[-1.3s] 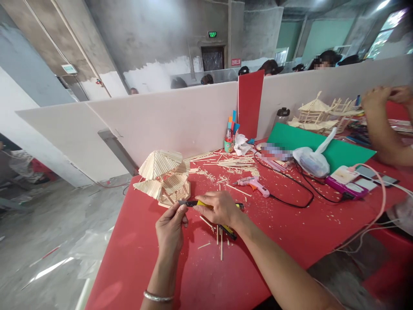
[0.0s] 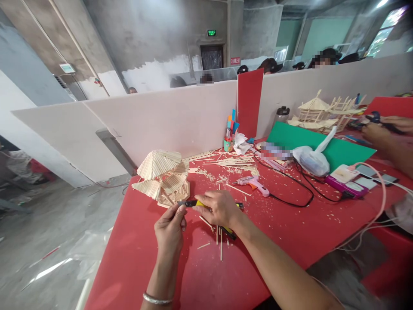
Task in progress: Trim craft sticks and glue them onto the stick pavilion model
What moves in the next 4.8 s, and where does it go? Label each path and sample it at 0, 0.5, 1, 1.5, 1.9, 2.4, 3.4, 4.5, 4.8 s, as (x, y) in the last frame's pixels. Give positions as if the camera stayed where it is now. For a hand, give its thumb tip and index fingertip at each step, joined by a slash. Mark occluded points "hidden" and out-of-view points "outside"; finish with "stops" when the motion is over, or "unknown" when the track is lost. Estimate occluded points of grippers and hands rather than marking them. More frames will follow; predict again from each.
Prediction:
yellow utility knife: (202, 204) (201, 202) (202, 204) (202, 203) (201, 203) (201, 203) (201, 202) (203, 198) (221, 185)
short wooden craft stick: (181, 204) (180, 203) (182, 205) (182, 204) (180, 204) (180, 204) (179, 204) (181, 203) (180, 214)
left hand: (186, 205)/(183, 203) (184, 204)/(181, 203) (185, 205)/(183, 202) (185, 204)/(182, 202) (183, 204)/(180, 201) (184, 204)/(181, 202) (184, 203)/(183, 204) (186, 204)/(183, 204) (183, 218)/(183, 217)
right hand: (195, 207)/(195, 200) (194, 207)/(194, 196) (194, 208)/(195, 202) (193, 206)/(192, 200) (192, 207)/(191, 199) (192, 205)/(190, 197) (192, 206)/(191, 197) (197, 199)/(196, 191) (218, 186)/(215, 177)

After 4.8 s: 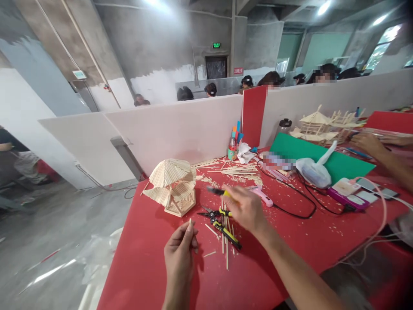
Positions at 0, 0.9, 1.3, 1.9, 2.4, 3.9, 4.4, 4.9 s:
yellow utility knife: (229, 195) (218, 231) (220, 231) (221, 238) (222, 241) (260, 230) stops
short wooden craft stick: (190, 222) (194, 233) (194, 234) (191, 239) (195, 242) (192, 225) (177, 209) (176, 207)
left hand: (194, 227)/(193, 226) (197, 233)/(196, 231) (197, 237)/(195, 233) (194, 243)/(195, 240) (200, 246)/(199, 243) (198, 228)/(193, 227) (181, 210)/(179, 212) (178, 207)/(178, 214)
right hand: (226, 197)/(223, 187) (212, 232)/(208, 221) (216, 228)/(213, 215) (214, 242)/(209, 228) (215, 247)/(211, 229) unknown

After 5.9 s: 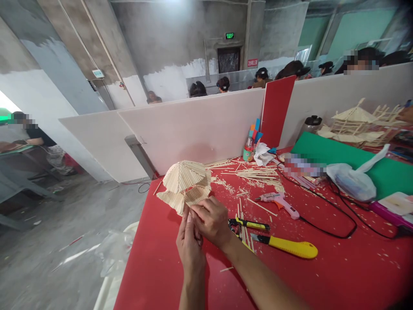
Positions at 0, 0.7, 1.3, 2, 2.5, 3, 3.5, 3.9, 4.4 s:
yellow utility knife: (284, 245) (284, 245) (284, 245) (284, 245) (284, 245) (284, 245) (280, 242) (279, 240) (248, 233)
short wooden craft stick: (189, 207) (189, 206) (189, 206) (188, 205) (188, 205) (201, 217) (218, 219) (218, 221) (221, 223)
right hand: (192, 211)/(191, 209) (193, 211)/(190, 208) (193, 210)/(191, 206) (192, 211)/(188, 203) (191, 213)/(188, 205) (207, 221)/(201, 218) (270, 235)/(267, 231) (279, 244)/(276, 236) (251, 240)/(244, 224)

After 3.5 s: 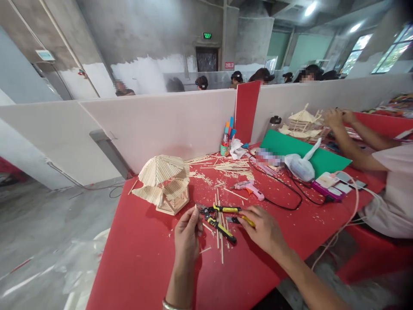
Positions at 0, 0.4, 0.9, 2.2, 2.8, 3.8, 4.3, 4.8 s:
yellow utility knife: (249, 222) (250, 222) (223, 218) (238, 192) (217, 217) (244, 183) (213, 218) (212, 217)
short wooden craft stick: (196, 208) (195, 210) (198, 211) (200, 210) (196, 216) stops
right hand: (241, 216)/(239, 214) (249, 224)/(247, 218) (224, 221)/(218, 209) (239, 197)/(236, 186) (217, 219)/(212, 209) (238, 189)/(237, 182) (213, 219)/(210, 208) (213, 219)/(209, 209)

